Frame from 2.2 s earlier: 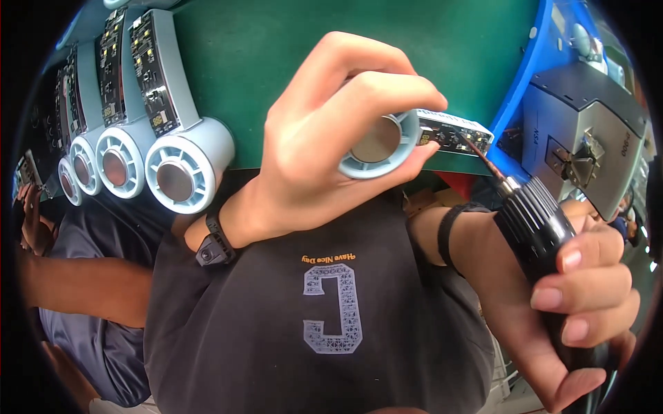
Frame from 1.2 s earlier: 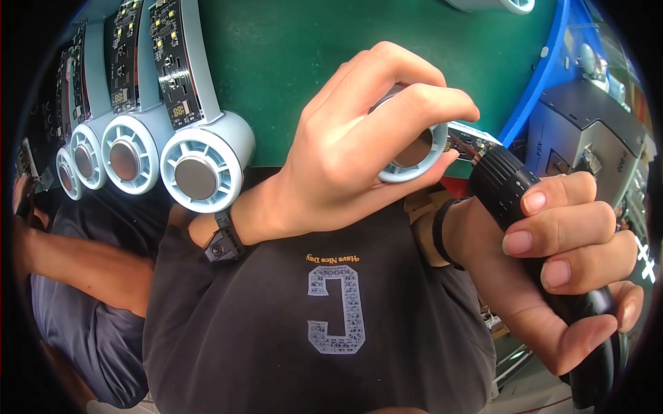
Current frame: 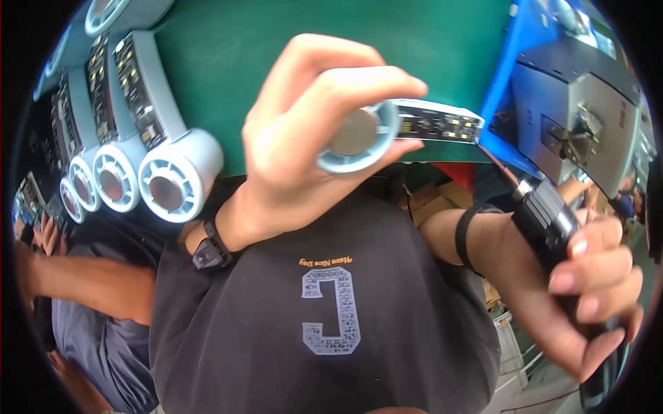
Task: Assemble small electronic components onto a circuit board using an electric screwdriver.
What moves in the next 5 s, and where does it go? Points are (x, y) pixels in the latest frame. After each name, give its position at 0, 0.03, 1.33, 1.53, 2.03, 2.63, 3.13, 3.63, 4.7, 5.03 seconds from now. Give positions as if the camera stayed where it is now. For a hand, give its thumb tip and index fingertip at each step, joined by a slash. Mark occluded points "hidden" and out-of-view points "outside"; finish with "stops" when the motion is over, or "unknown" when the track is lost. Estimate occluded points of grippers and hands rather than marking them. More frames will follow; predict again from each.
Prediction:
black electric screwdriver: (568, 264) (560, 267) (528, 311) (565, 327) (547, 258) (572, 306) (633, 223) (590, 268) (577, 221) (577, 241)
light blue handheld fan with exposed circuit board: (388, 128) (381, 130) (375, 125) (327, 68) (254, 50) stops
light blue handheld fan with exposed circuit board: outside outside outside outside outside (494, 4) (351, 146) (351, 144) (350, 140) (344, 142)
left hand: (393, 133)/(401, 72) (394, 136)/(402, 75) (397, 132)/(409, 88) (330, 85)/(358, 50) outside (481, 70)/(556, 58) (331, 155)/(365, 139) (355, 144)/(369, 119) (352, 145)/(375, 120) (363, 151)/(374, 111)
right hand: (619, 337)/(627, 301) (604, 355)/(615, 317) unknown

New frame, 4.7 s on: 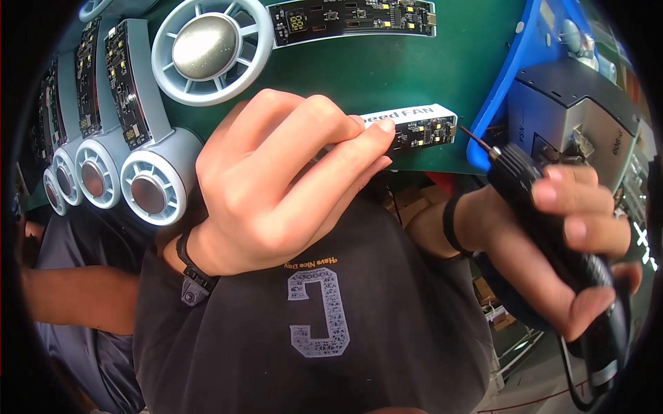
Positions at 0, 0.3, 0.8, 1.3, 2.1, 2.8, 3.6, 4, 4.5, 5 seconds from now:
black electric screwdriver: (565, 248) (562, 267) (529, 303) (526, 303) (499, 351) (555, 259) (548, 275) (535, 305) (518, 335) (570, 261)
light blue handheld fan with exposed circuit board: (347, 145) (340, 146) (332, 157) (336, 152) (371, 153) (355, 137) (350, 140) (344, 149) (339, 157) (355, 142)
left hand: (347, 148)/(375, 127) (358, 156)/(376, 119) (390, 208)/(394, 175) (407, 193)/(386, 173) (389, 216)/(406, 203) (366, 137)/(392, 121) (405, 150)/(431, 119) (386, 194)/(411, 163) (389, 279)/(401, 262) (371, 144)/(394, 123)
right hand: (592, 347)/(632, 274) (592, 364)/(626, 289) (550, 399)/(592, 349) (545, 401)/(581, 356) unknown

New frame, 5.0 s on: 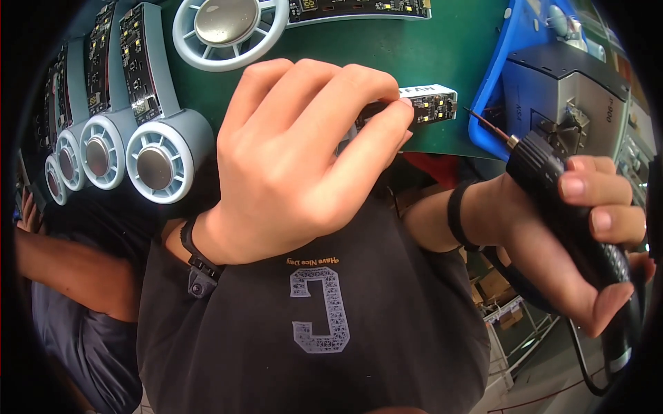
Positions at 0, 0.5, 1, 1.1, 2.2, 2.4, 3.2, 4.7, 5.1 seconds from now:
black electric screwdriver: (580, 223) (575, 188) (570, 185) (571, 182) (617, 200) (583, 248) (545, 244) (558, 256) (537, 239)
light blue handheld fan with exposed circuit board: (363, 119) (364, 117) (364, 119) (365, 118) (343, 121) (359, 121) (355, 126) (375, 126) (375, 123)
left hand: (377, 125)/(399, 98) (373, 122)/(397, 101) (377, 120)/(401, 98) (379, 119)/(402, 97) (359, 127)/(395, 109) (357, 122)/(403, 102) (357, 128)/(400, 102) (377, 128)/(384, 65) (382, 131)/(388, 65)
right hand: (605, 334)/(623, 255) (623, 271)/(608, 193) (628, 233)/(590, 167) (625, 248)/(590, 175) (646, 249)/(637, 201) (612, 321)/(630, 267) (574, 325)/(610, 248) (597, 337)/(623, 288) (578, 358)/(614, 293)

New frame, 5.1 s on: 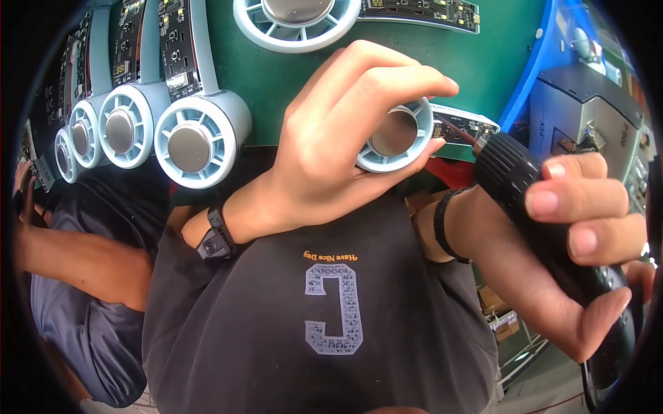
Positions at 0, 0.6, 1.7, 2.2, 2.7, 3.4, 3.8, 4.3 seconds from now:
black electric screwdriver: (559, 248) (555, 260) (535, 322) outside (460, 380) (554, 296) (549, 271) (541, 254)
light blue handheld fan with exposed circuit board: (423, 129) (426, 135) (439, 168) (433, 176) (432, 161) (421, 129) stops
left hand: (421, 136)/(443, 76) (420, 141)/(443, 96) (407, 216)/(401, 220) (384, 225)/(378, 221) (396, 207)/(379, 207) (419, 160)/(442, 94) (416, 143)/(441, 84) (418, 142)/(445, 92)
right hand: (588, 355)/(620, 297) (586, 373)/(624, 304) (546, 326)/(582, 293) (436, 413)/outside (460, 380)/(512, 377) (566, 382)/(612, 354) unknown

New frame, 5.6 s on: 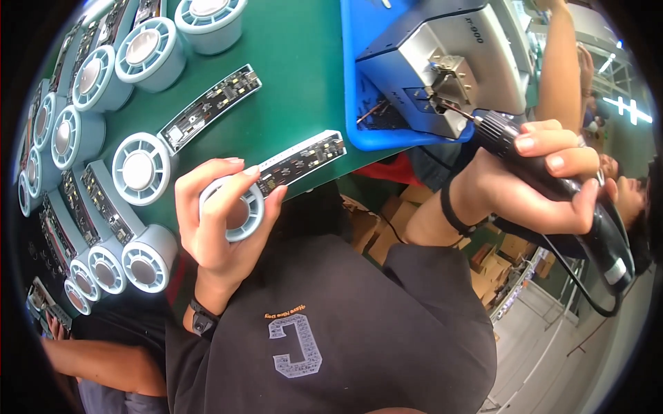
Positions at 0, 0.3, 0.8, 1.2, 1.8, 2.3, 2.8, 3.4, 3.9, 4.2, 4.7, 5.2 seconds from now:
black electric screwdriver: (554, 181) (554, 147) (513, 123) (435, 247) (357, 256) (402, 305) (483, 209) (409, 209) (400, 212) (403, 221) (380, 214) (550, 209)
light blue handheld fan with exposed circuit board: (168, 145) (168, 145) (168, 145) (168, 145) (168, 145) (168, 145) (168, 145) (139, 154) hidden hidden hidden hidden
light blue handheld fan with exposed circuit board: (261, 188) (261, 187) (248, 187) (238, 193) (236, 199) (248, 199) (179, 205) (183, 223) hidden hidden hidden hidden
light blue handheld fan with exposed circuit board: (211, 17) (211, 17) (211, 17) (211, 17) (211, 17) (211, 17) (211, 17) (211, 17) (211, 17) (211, 17) (232, 69) (271, 121)
left hand: (270, 187)/(249, 168) (272, 187)/(250, 167) (276, 189)/(251, 164) (285, 186)/(255, 159) (282, 184)/(260, 161) (279, 196)/(273, 168) (218, 178)/(207, 151) (227, 184)/(188, 161) unknown
right hand: (590, 179)/(576, 143) (598, 146)/(569, 121) (586, 125)/(559, 97) (535, 257)/(557, 194) (447, 320)/(455, 293) (351, 276)/(439, 243) (403, 192)/(481, 121) (362, 231)/(395, 138) (318, 251)/(367, 166) (319, 249)/(381, 170) (297, 225)/(353, 132) (584, 271)/(617, 184)

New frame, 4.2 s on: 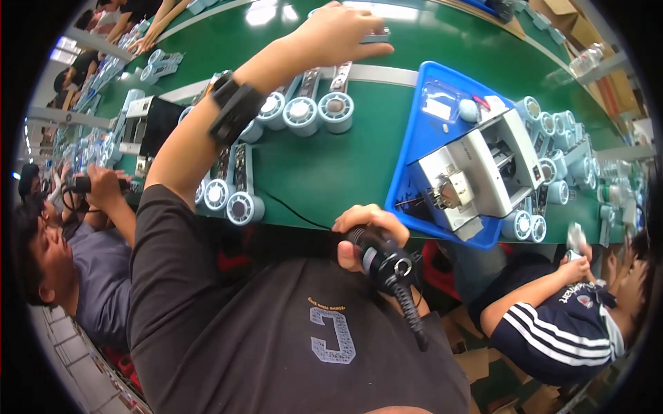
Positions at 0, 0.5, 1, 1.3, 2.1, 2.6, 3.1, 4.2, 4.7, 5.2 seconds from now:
black electric screwdriver: (379, 254) (367, 241) (486, 283) (519, 235) (510, 217) (447, 224) (450, 217) (438, 215) (435, 245) (431, 237)
light blue handheld fan with exposed circuit board: (352, 26) (347, 46) hidden hidden hidden hidden hidden hidden hidden hidden
light blue handheld fan with exposed circuit board: (338, 99) (337, 146) (345, 181) (342, 183) (338, 183) (338, 184) (338, 184) (339, 185) (332, 181) (328, 180)
left hand: (376, 53)/(361, 37) (342, 167)/(347, 148) (345, 192)/(347, 176) (345, 194)/(345, 177) (340, 195)/(349, 180) (334, 194)/(362, 180) (337, 194)/(363, 180) (338, 195)/(363, 180) (359, 208)/(364, 187) (358, 209)/(359, 200)
right hand: (332, 248)/(369, 213) (328, 229)/(360, 189) (508, 349)/(559, 262) (548, 279)/(528, 209) (549, 264)/(537, 183) (483, 281)/(501, 189) (493, 272)/(461, 191) (473, 264)/(464, 178) (475, 320)/(473, 212) (471, 314)/(454, 195)

